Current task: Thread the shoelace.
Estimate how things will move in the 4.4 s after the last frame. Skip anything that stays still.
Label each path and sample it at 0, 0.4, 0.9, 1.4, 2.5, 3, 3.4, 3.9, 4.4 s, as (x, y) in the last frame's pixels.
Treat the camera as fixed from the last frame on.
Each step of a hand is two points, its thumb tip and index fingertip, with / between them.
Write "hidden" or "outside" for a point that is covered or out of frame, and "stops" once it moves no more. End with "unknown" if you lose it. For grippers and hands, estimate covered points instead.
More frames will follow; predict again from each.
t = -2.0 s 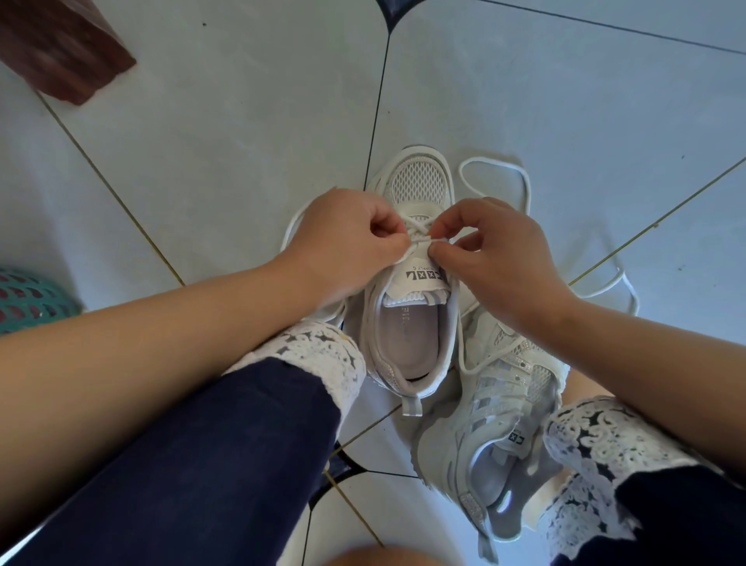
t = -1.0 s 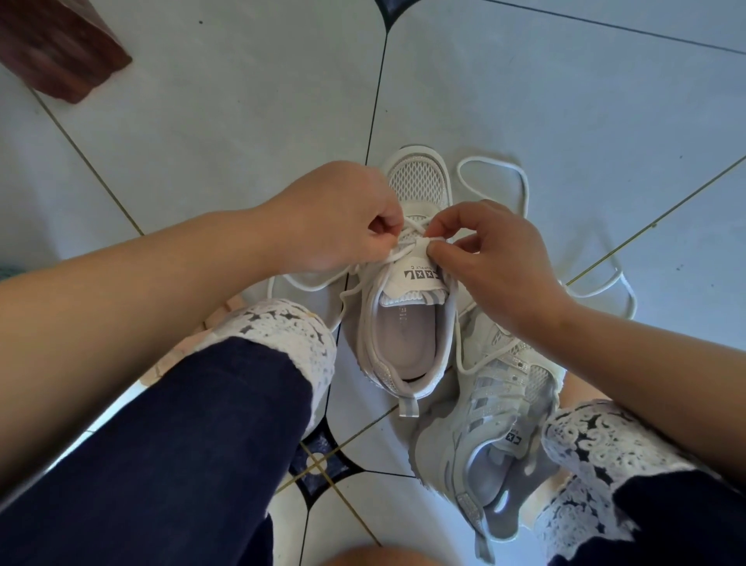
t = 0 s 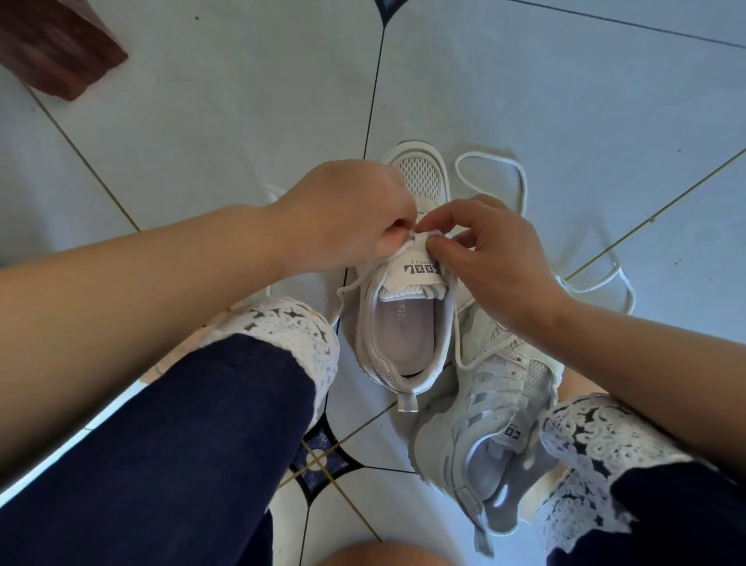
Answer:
white sneaker: (408, 270) (406, 278) (408, 279) (409, 284) stops
white shoelace: (413, 230) (412, 238) (419, 235) (419, 243) (417, 247) (413, 247) (415, 246) (417, 246) (428, 247)
left hand: (416, 214)/(413, 216) (413, 232)/(406, 236) (411, 236)/(410, 241) (414, 241)/(417, 247) (409, 265)/(408, 244) (406, 257)/(402, 236) (423, 265)/(412, 238) (412, 268)/(411, 243) (413, 263)/(420, 227)
right hand: (423, 233)/(411, 226) (419, 242)/(412, 236) (430, 247)/(438, 245) (429, 258)/(419, 248) (422, 259)/(419, 255) (424, 260)/(420, 253) (427, 260)/(416, 248) (426, 247)/(436, 260) (473, 227)/(470, 240)

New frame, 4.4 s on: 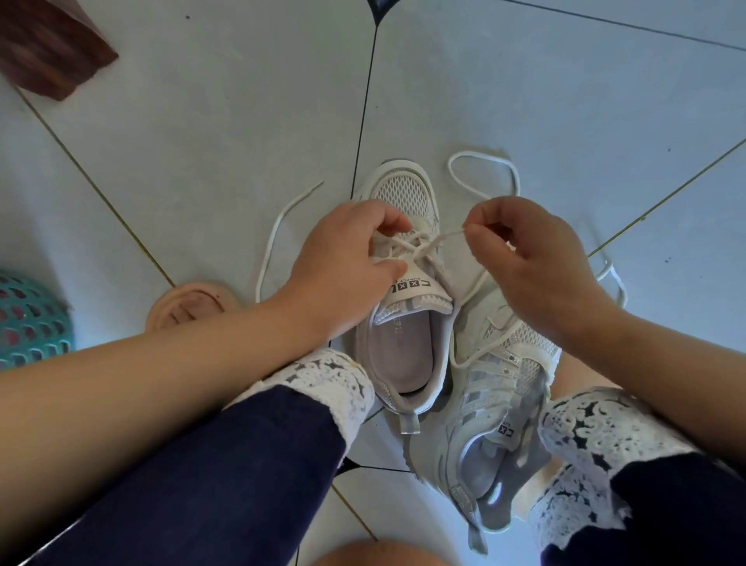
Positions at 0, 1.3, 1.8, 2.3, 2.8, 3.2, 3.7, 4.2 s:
white sneaker: (403, 287) (409, 285) (410, 288) (410, 288) (410, 288) (410, 288) (402, 290) (388, 303)
white shoelace: (422, 246) (398, 245) (394, 244) (424, 245) (445, 231) (441, 236) (444, 237) (417, 267)
left hand: (407, 262)/(414, 226) (426, 154)/(428, 167) (476, 99)/(485, 110) (435, 136)/(449, 144) (455, 162)/(466, 153) (448, 207)/(454, 209) (462, 294)/(443, 254) (445, 332)/(406, 277)
right hand: (467, 225)/(464, 238) (432, 267)/(434, 260) (420, 245)/(413, 221) (492, 121)/(493, 142) (572, 50)/(567, 14) (437, 214)/(419, 176) (446, 251)/(438, 244) (421, 266)/(415, 265)

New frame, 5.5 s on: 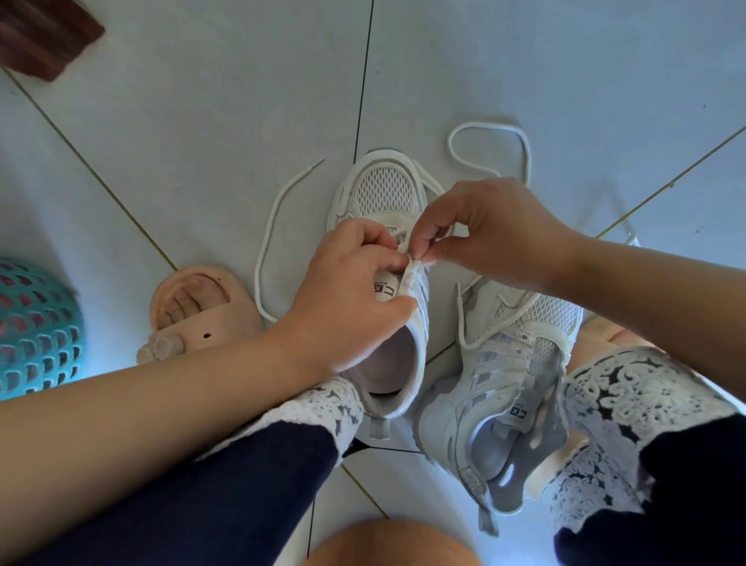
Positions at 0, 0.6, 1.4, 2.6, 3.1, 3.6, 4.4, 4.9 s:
white sneaker: (382, 284) (380, 277) (380, 274) (379, 273) (385, 258) (392, 253) (387, 253) (385, 260)
white shoelace: (409, 247) (409, 231) (414, 229) (408, 235) (426, 208) (439, 236) (418, 223) (369, 226)
left hand: (411, 291)/(417, 262) (410, 280)/(416, 248) (414, 261)/(416, 251) (406, 261)/(412, 251) (417, 241)/(415, 234) (410, 242)/(404, 228) (416, 245)/(382, 199) (359, 272)/(339, 242)
right hand: (418, 253)/(407, 253) (424, 237)/(409, 232) (421, 248)/(427, 237) (428, 244)/(411, 229) (441, 221)/(436, 216) (492, 220)/(489, 236) (441, 262)/(455, 254) (398, 223)/(390, 205)

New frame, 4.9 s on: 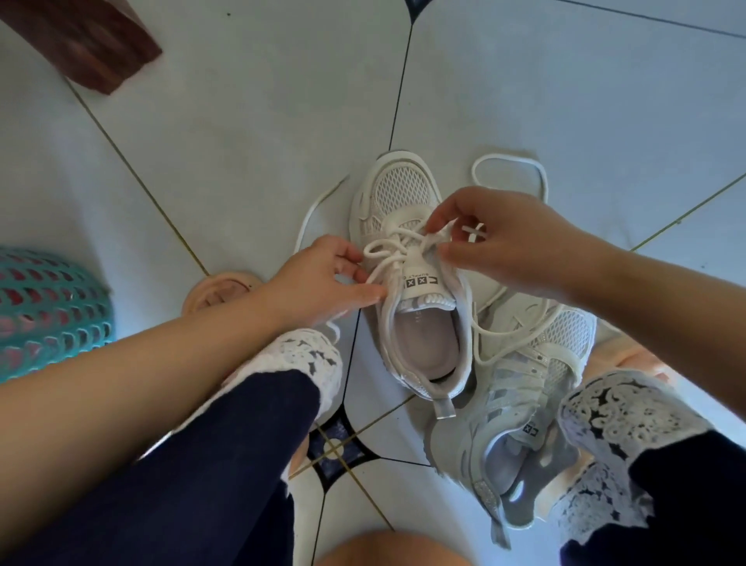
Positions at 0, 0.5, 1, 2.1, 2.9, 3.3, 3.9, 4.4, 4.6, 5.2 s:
white sneaker: (414, 278) (397, 284) (399, 281) (400, 276) (389, 278) (391, 279) (385, 287) (381, 304) (384, 304) (384, 285)
white shoelace: (397, 245) (360, 207) (412, 203) (403, 232) (397, 232) (398, 233) (395, 228) (396, 238) (390, 240) (384, 226)
left hand: (386, 287)/(367, 258) (383, 107)/(404, 83) (413, 256)/(413, 222) (429, 296)/(395, 268) (376, 260)/(378, 252) (381, 265)/(382, 258) (374, 265)/(384, 261) (387, 278)/(380, 273) (380, 273)/(381, 273) (369, 237)/(377, 243)
right hand: (428, 244)/(420, 227) (349, 263)/(335, 252) (414, 124)/(401, 159) (397, 238)/(397, 231) (404, 232)/(394, 232) (398, 244)/(391, 244) (396, 248)/(377, 246) (386, 275)/(374, 264) (383, 280)/(373, 266) (377, 263)/(373, 237)

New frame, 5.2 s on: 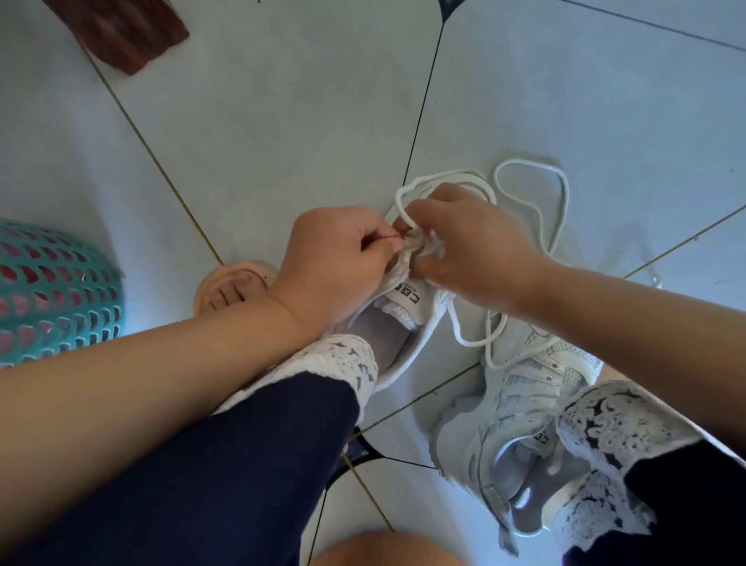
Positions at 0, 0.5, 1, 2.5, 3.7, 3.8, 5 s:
white sneaker: (408, 284) (412, 268) (425, 262) (434, 264) (442, 262) (450, 254) (444, 256)
white shoelace: (410, 224) (413, 227) (421, 227) (448, 228) (447, 222) (452, 220) (426, 230)
left hand: (395, 235)/(403, 241) (368, 143)/(366, 152) (334, 237)/(324, 239) (396, 198)/(401, 178) (426, 263)/(409, 262) (445, 280)/(414, 282) (452, 273)/(429, 264)
right hand: (400, 261)/(398, 235) (423, 249)/(440, 206) (447, 247)/(451, 181) (553, 217)/(582, 190) (518, 244)/(517, 254) (524, 231)/(525, 241) (441, 224)/(426, 227)

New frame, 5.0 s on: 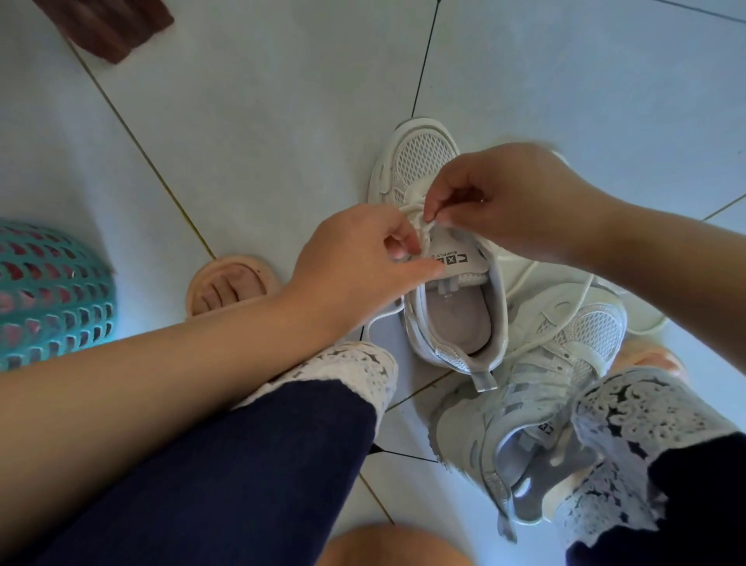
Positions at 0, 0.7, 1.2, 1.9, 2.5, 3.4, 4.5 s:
white sneaker: (439, 245) (443, 249) (440, 249) (424, 243) stops
white shoelace: (421, 219) (430, 222) (425, 219) (413, 202) (401, 206) stops
left hand: (448, 262)/(424, 254) (455, 284)/(434, 273) (430, 270)/(416, 257) (391, 234)/(402, 216) (392, 235)/(399, 218) (400, 223)/(400, 225) (402, 223)/(401, 225)
right hand: (436, 213)/(420, 215) (443, 216)/(429, 219) (441, 214)/(430, 216) (433, 199)/(422, 199) (416, 202)/(401, 202) (427, 194)/(409, 194) (428, 198)/(409, 203)

